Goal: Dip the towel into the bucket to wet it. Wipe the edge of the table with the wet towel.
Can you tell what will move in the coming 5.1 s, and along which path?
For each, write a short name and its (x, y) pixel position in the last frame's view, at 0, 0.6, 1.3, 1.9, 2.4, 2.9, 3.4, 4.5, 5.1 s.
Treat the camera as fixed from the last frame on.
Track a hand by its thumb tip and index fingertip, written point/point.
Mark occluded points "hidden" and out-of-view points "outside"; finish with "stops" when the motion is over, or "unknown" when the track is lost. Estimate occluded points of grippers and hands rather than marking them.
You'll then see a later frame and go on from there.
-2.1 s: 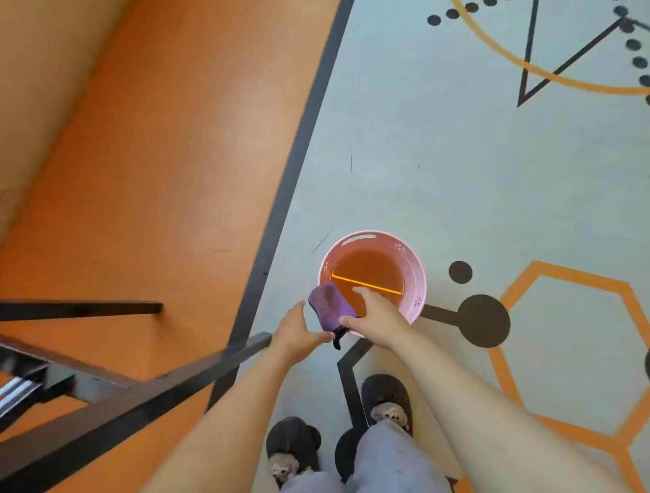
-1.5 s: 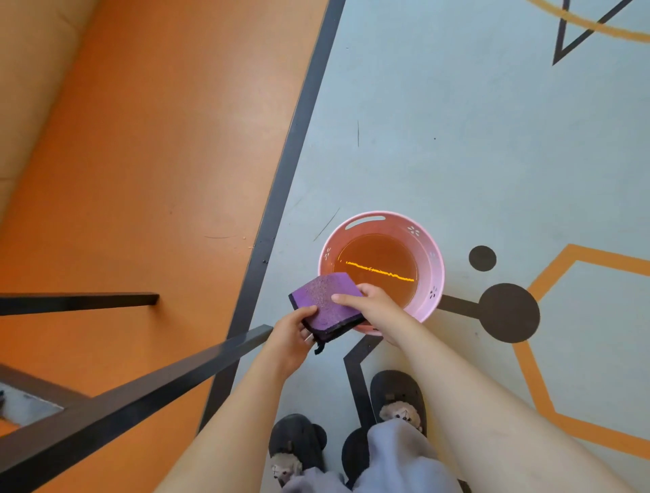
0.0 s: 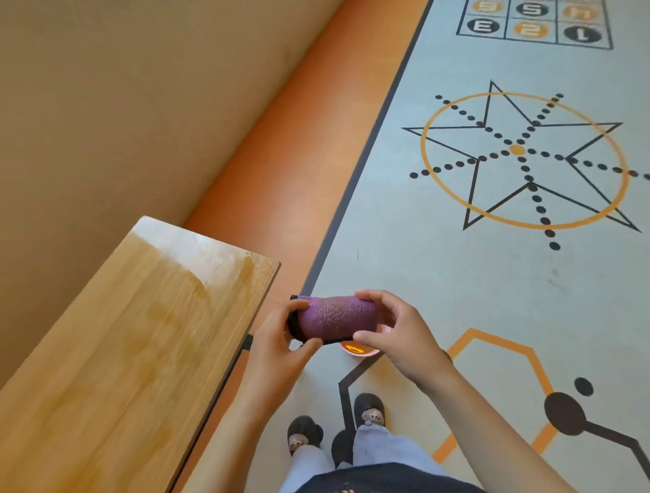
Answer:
purple towel with black trim: (334, 318) (316, 326) (308, 317) (273, 349) (257, 336) (213, 423) (253, 336) (285, 268) (224, 404)
left hand: (320, 340)/(313, 304) (297, 315)/(290, 322) (315, 331)/(309, 305) (238, 393)/(227, 375) (189, 424)/(166, 410) (186, 424)/(179, 419) (187, 426)/(182, 419) (196, 423)/(184, 422) (195, 426)/(184, 424)
right hand: (354, 335)/(353, 296) (319, 311)/(337, 314) (299, 312)/(304, 309) (265, 341)/(274, 333) (252, 336)/(261, 325) (203, 430)/(207, 413) (243, 339)/(252, 326) (281, 267)/(287, 260) (218, 409)/(218, 397)

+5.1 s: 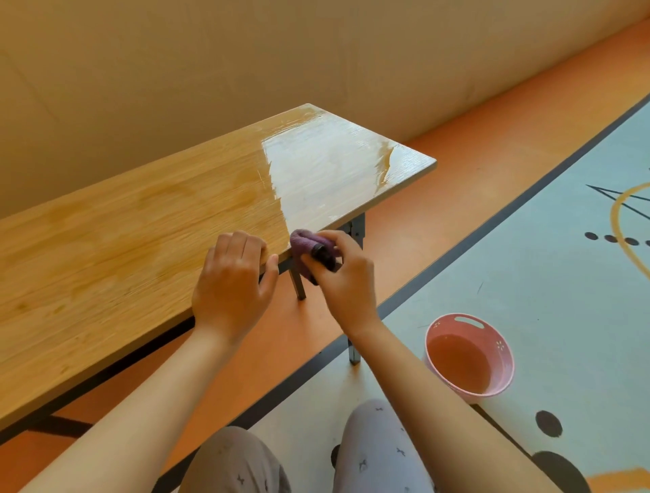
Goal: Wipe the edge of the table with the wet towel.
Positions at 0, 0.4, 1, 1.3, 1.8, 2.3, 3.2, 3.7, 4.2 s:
purple towel with black trim: (314, 252) (356, 224) (225, 308) (230, 304) (200, 325) (39, 421) (36, 425) outside outside
left hand: (270, 256)/(258, 252) (209, 299)/(205, 272) (66, 367)/(71, 363) (72, 363)/(70, 365) (76, 367)/(70, 367) outside outside outside outside
right hand: (305, 251)/(311, 238) (346, 219)/(357, 211) (215, 303)/(221, 293) (215, 295)/(234, 291) (185, 317)/(199, 311) (23, 416)/(38, 405) (29, 417)/(40, 410) outside outside

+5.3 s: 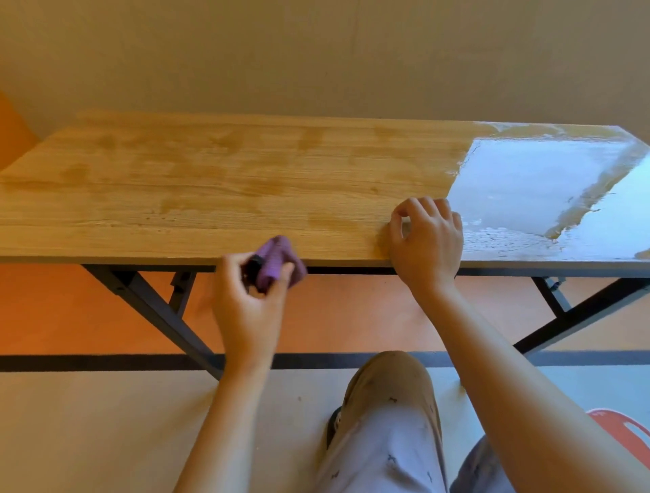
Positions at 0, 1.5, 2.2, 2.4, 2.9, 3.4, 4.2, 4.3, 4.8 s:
purple towel with black trim: (273, 264) (112, 274) (21, 278) (87, 278) (34, 279) (80, 281) outside outside outside
left hand: (289, 266)/(260, 258) (128, 264)/(93, 265) (33, 267)/(0, 271) (110, 271)/(81, 265) (49, 267)/(21, 265) (96, 270)/(69, 264) outside outside outside
right hand: (399, 215)/(398, 222) (196, 225)/(197, 217) (185, 233)/(194, 229) (187, 235)/(192, 231) (182, 236)/(193, 232) (187, 235)/(192, 230) (179, 243)/(194, 236) (180, 243)/(195, 236) (166, 232)/(192, 233)

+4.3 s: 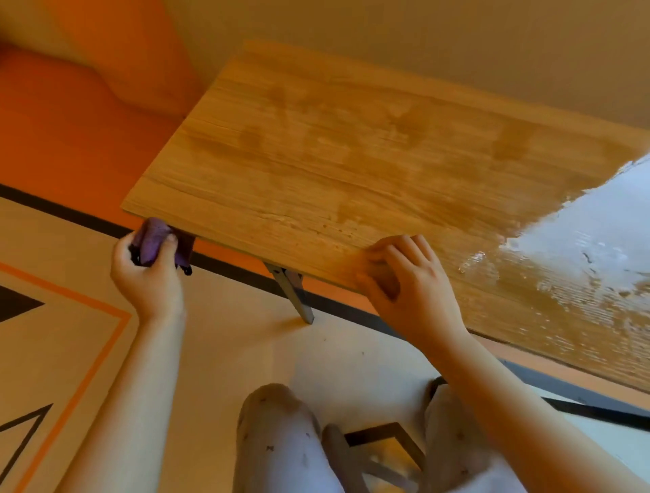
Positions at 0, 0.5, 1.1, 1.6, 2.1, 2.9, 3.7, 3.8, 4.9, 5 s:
purple towel with black trim: (159, 245) (120, 227) (105, 189) (122, 183) (132, 168) (154, 134) (187, 90) (186, 92) (206, 32) (204, 49)
left hand: (170, 236)/(149, 231) (135, 219)/(117, 214) (117, 183)/(110, 170) (132, 176)/(147, 173) (146, 167)/(150, 156) (166, 131)/(170, 127) (201, 88)/(199, 84) (198, 87)/(199, 89) (213, 27)/(212, 19) (207, 42)/(213, 40)
right hand: (362, 271)/(372, 261) (351, 256)/(370, 257) (204, 181)/(213, 184) (200, 185)/(212, 183) (199, 186)/(212, 185) (273, 95)/(285, 86) (292, 77)/(306, 76) (293, 75)/(306, 74) (297, 77)/(304, 74) (300, 73)/(305, 69)

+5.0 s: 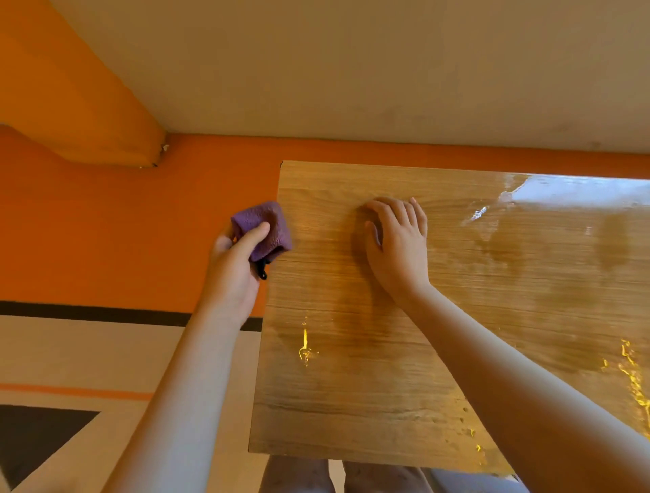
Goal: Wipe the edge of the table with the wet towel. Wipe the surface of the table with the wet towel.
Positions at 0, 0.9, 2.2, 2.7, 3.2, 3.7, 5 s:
purple towel with black trim: (262, 232) (324, 232) (409, 155) (306, 139) (354, 148) (336, 148) (483, 154)
left hand: (267, 226)/(266, 212) (273, 234)/(311, 224) (273, 212)/(284, 230) (276, 213)/(286, 232) (273, 213)/(284, 234) (274, 214)/(284, 234) (281, 212)/(279, 225)
right hand: (373, 221)/(370, 204) (300, 237)/(322, 216) (393, 164)/(393, 166) (291, 134)/(291, 131) (339, 150)/(337, 145) (321, 150)/(321, 138) (473, 158)/(471, 143)

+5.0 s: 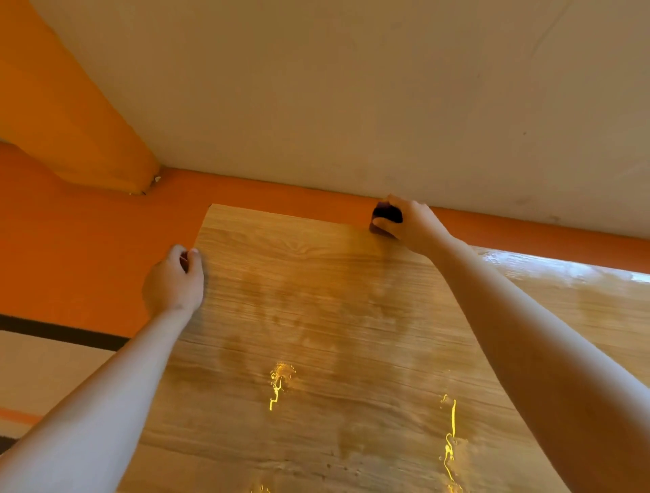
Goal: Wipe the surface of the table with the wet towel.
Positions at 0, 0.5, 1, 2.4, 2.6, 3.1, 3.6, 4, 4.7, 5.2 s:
purple towel with black trim: (386, 218) (426, 226) (591, 249) (498, 237) (578, 250) outside outside outside outside outside
left hand: (195, 249)/(195, 261) (393, 231)/(392, 226) (409, 226)/(401, 243) (411, 228)/(405, 239) (414, 230)/(414, 234) (636, 265)/(611, 270) (636, 271)/(614, 278) (629, 265)/(611, 271) outside outside
right hand: (375, 220)/(379, 207) (419, 227)/(424, 217) (578, 249)/(578, 239) (490, 239)/(493, 228) (568, 252)/(570, 243) outside (647, 264)/(642, 254) outside outside outside

